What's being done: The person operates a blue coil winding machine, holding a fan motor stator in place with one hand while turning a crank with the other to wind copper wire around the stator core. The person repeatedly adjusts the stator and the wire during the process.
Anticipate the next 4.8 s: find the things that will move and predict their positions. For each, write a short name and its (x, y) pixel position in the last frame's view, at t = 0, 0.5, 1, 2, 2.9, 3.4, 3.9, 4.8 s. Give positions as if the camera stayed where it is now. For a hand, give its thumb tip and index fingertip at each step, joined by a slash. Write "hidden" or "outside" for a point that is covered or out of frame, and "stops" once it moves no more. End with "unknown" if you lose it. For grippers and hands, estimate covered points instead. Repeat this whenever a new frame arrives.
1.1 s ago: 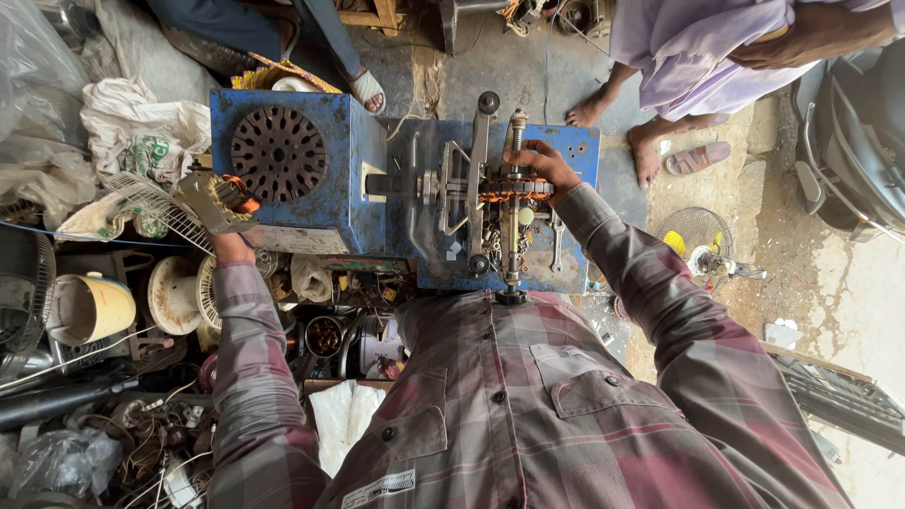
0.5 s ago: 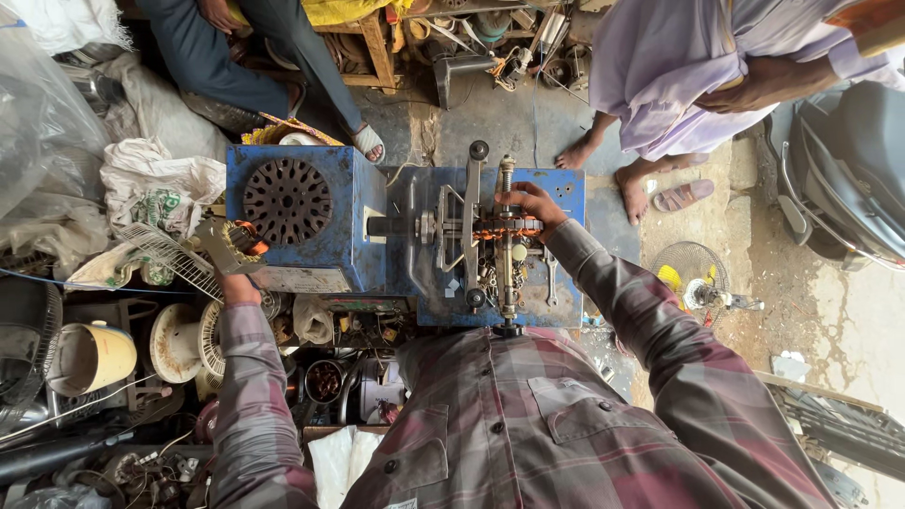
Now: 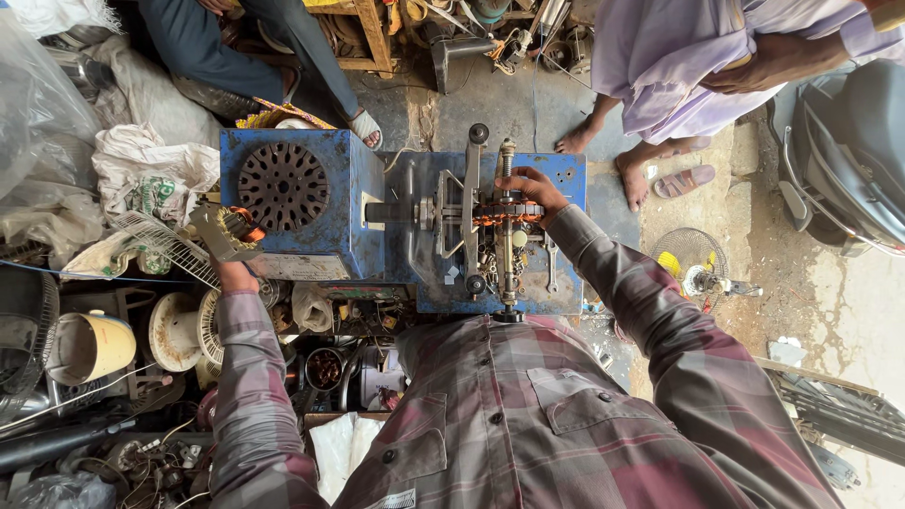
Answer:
left hand: (196, 216)/(217, 197) (199, 214)/(221, 195) (204, 216)/(226, 199) (204, 211)/(225, 197) (200, 186)/(219, 177) (198, 213)/(220, 195) (200, 212)/(229, 195) (198, 219)/(214, 197)

